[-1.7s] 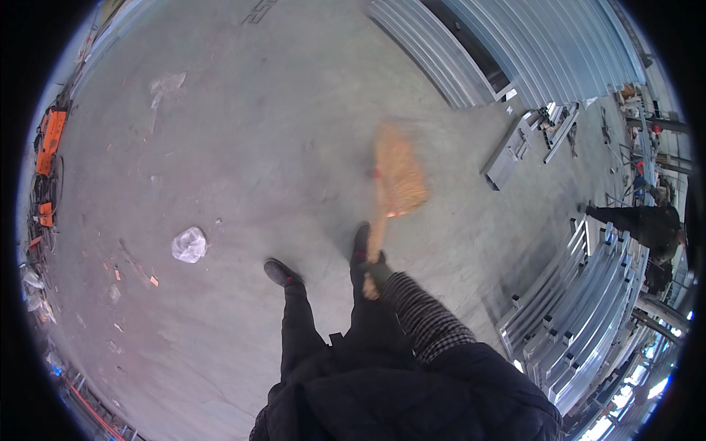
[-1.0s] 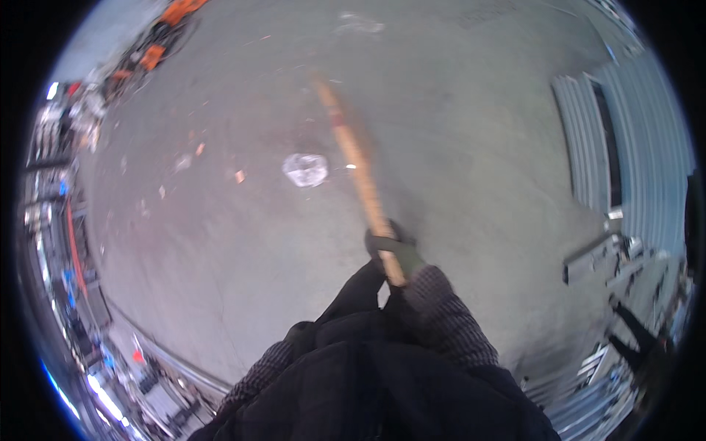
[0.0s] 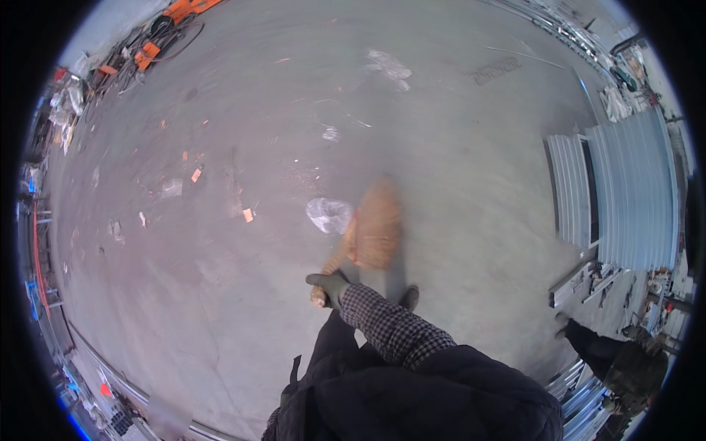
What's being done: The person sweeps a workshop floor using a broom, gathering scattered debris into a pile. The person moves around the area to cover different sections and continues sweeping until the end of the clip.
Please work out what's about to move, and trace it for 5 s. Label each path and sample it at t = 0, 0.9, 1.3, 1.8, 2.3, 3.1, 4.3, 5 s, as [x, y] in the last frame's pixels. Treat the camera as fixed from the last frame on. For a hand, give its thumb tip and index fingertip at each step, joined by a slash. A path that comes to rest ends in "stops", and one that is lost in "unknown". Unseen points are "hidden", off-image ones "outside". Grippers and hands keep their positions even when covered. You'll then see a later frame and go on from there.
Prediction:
straw broom: [362, 237] [365, 225] [283, 207] [480, 157] [436, 153] [401, 82] [411, 66] [549, 96]
crumpled white plastic bag: [329, 215] [214, 203] stops
crumpled clear plastic wrap: [393, 68] [393, 68] [393, 68] [393, 68] [393, 68] [393, 68] [357, 35] [301, 31]
bent strip of clear plastic film: [363, 77] [363, 77] [363, 77] [363, 77] [363, 77] [363, 77] [339, 63] [240, 55]
small clear plastic scrap: [330, 133] [330, 133] [330, 133] [330, 133] [330, 133] [242, 132] [234, 155] [234, 155]
left hand: [298, 375]/[300, 377] [294, 361]/[299, 363] [282, 354]/[284, 357] [291, 303]/[292, 307] [291, 302]/[294, 308] [284, 221]/[288, 229] [351, 197]/[352, 209] [405, 142]/[396, 144]
right hand: [311, 275]/[318, 292] [331, 285]/[337, 284] [299, 248]/[299, 253] [460, 212]/[470, 206] [386, 191]/[385, 202] [406, 139]/[413, 138] [404, 93]/[404, 99] [531, 102]/[537, 111]

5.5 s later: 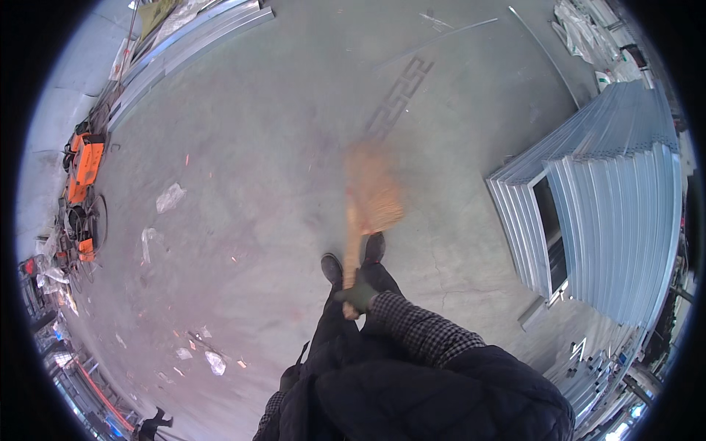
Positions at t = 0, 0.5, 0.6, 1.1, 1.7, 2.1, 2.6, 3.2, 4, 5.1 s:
straw broom: [364, 215] [240, 214] [255, 195] [389, 103] [421, 130] [434, 125] [349, 149] [393, 67] [413, 80] [515, 72]
long thin metal strip: [458, 30] [458, 30] [458, 30] [458, 30] [458, 30] [458, 30] [458, 30] [458, 30] [459, 22] [475, 16]
left hand: [298, 364]/[302, 367] [283, 337]/[287, 340] [287, 329]/[290, 329] [268, 268]/[273, 269] [264, 273]/[269, 279] [275, 285]/[279, 291] [289, 329]/[287, 317] [288, 255]/[286, 255] [341, 242]/[338, 247] [454, 138]/[449, 153]
right hand: [336, 295]/[349, 285] [293, 292]/[294, 259] [302, 277]/[307, 241] [391, 170]/[398, 160] [421, 191]/[428, 186] [435, 180]/[441, 178] [312, 225]/[316, 222] [406, 147]/[412, 139] [410, 133]/[407, 131] [492, 82]/[493, 98]

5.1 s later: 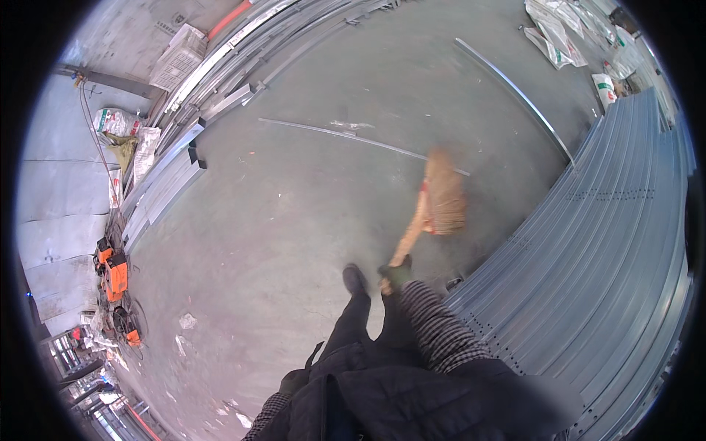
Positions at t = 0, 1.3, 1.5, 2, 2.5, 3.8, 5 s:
straw broom: [429, 212] [418, 93] [506, 116] [506, 115] [340, 141] [413, 152] [250, 255]
long thin metal strip: [364, 140] [349, 53] [283, 78] stops
left hand: [305, 370]/[309, 374] [340, 331]/[337, 336] [346, 330]/[343, 334] [368, 339]/[365, 346] [367, 339]/[366, 344] [360, 353]/[364, 357] [363, 352]/[371, 351]
right hand: [381, 260]/[391, 269] [438, 176]/[447, 158] [489, 187]/[502, 178] [475, 143]/[481, 147] [358, 216]/[357, 204] [394, 231]/[403, 232] [272, 290]/[278, 287]

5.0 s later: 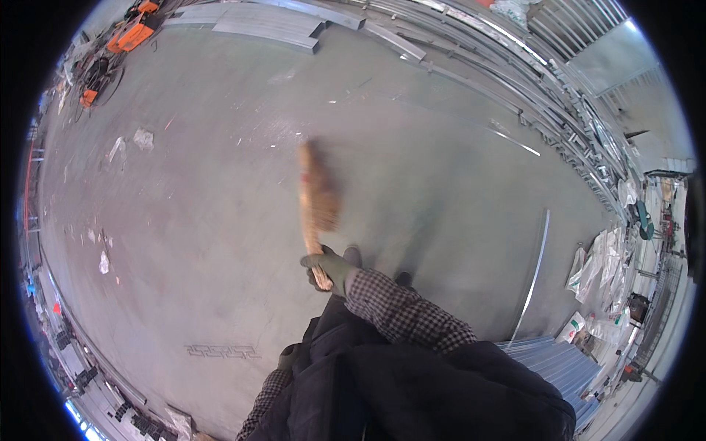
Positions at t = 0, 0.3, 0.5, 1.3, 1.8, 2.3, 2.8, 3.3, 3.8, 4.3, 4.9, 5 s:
straw broom: [316, 207] [321, 150] [432, 138] [411, 126] [219, 90] [277, 66] [193, 124] [126, 125] [223, 127] [107, 168] [146, 111] [166, 107]
left hand: [300, 344]/[303, 346] [294, 325]/[298, 326] [292, 299]/[298, 301] [289, 317]/[294, 319] [269, 321]/[275, 321] [226, 285]/[233, 286] [208, 304]/[215, 306] [162, 286]/[169, 289] [159, 286]/[166, 288] [141, 296]/[146, 298] [131, 264]/[136, 267] [131, 265]/[136, 268]
right hand: [308, 260]/[310, 258] [353, 223]/[352, 209] [426, 204]/[430, 196] [372, 160]/[387, 166] [227, 128]/[240, 117] [277, 116]/[285, 110] [179, 175]/[191, 171] [136, 151]/[145, 145] [215, 149]/[219, 150] [103, 198]/[109, 197] [140, 143]/[151, 137] [157, 130]/[168, 131]

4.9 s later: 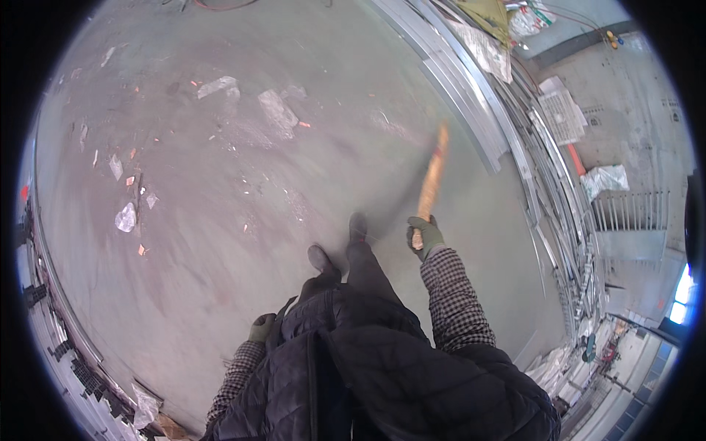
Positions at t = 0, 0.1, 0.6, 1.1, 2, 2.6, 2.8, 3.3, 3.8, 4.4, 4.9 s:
straw broom: [431, 182] [442, 190] [316, 120] [448, 125] [268, 43] [393, 34] [359, 37] outside outside outside outside
crumpled clear plastic wrap: [278, 114] [278, 114] [274, 105] [253, 101] stops
left hand: [273, 315]/[276, 318] [271, 315]/[274, 318] [270, 288]/[272, 291] [280, 237]/[281, 241] [263, 211]/[267, 217] [266, 193]/[273, 198] [270, 189]/[277, 195] [280, 131]/[286, 138] [299, 112]/[306, 120] [291, 63]/[298, 72] [333, 42]/[343, 49]
right hand: [411, 218]/[417, 215] [418, 205]/[419, 209] [329, 167]/[329, 167] [442, 165]/[444, 164] [281, 73]/[284, 77] [373, 47]/[376, 50] [330, 57]/[334, 59] outside/[274, 3] [317, 1]/outside outside [260, 2]/outside

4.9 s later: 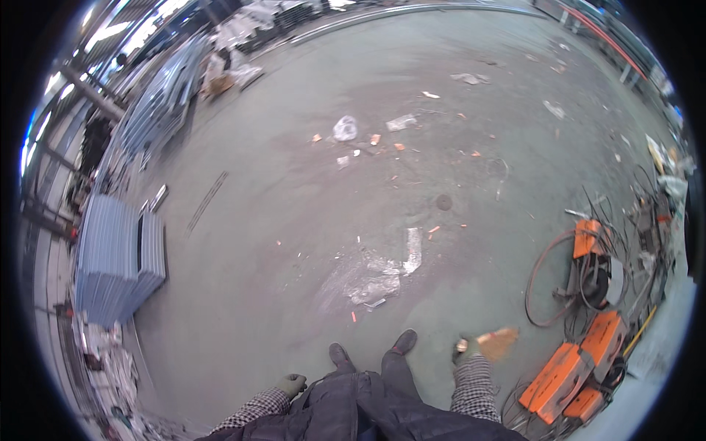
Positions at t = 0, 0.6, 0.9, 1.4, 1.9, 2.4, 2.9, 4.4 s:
straw broom: [489, 344] [388, 262] [317, 323] [302, 383] [400, 252] [295, 284] [258, 333] [241, 285]
crumpled clear plastic wrap: [374, 288] [374, 288] [374, 288] [374, 288] [425, 272] [454, 213] stops
bent strip of clear plastic film: [413, 252] [413, 252] [413, 252] [413, 252] [432, 213] [471, 194] stops
left hand: [304, 378]/[304, 381] [317, 406]/[322, 408] [313, 424]/[319, 425] outside outside [332, 433]/[339, 433] [302, 437]/[309, 438] [238, 390]/[247, 393]
right hand: [460, 333]/[464, 340] [394, 354]/[404, 337] [354, 374]/[361, 364] [342, 377]/[348, 365] [448, 254]/[459, 242] [348, 311]/[359, 298] [290, 324]/[293, 314] [267, 278]/[275, 270]

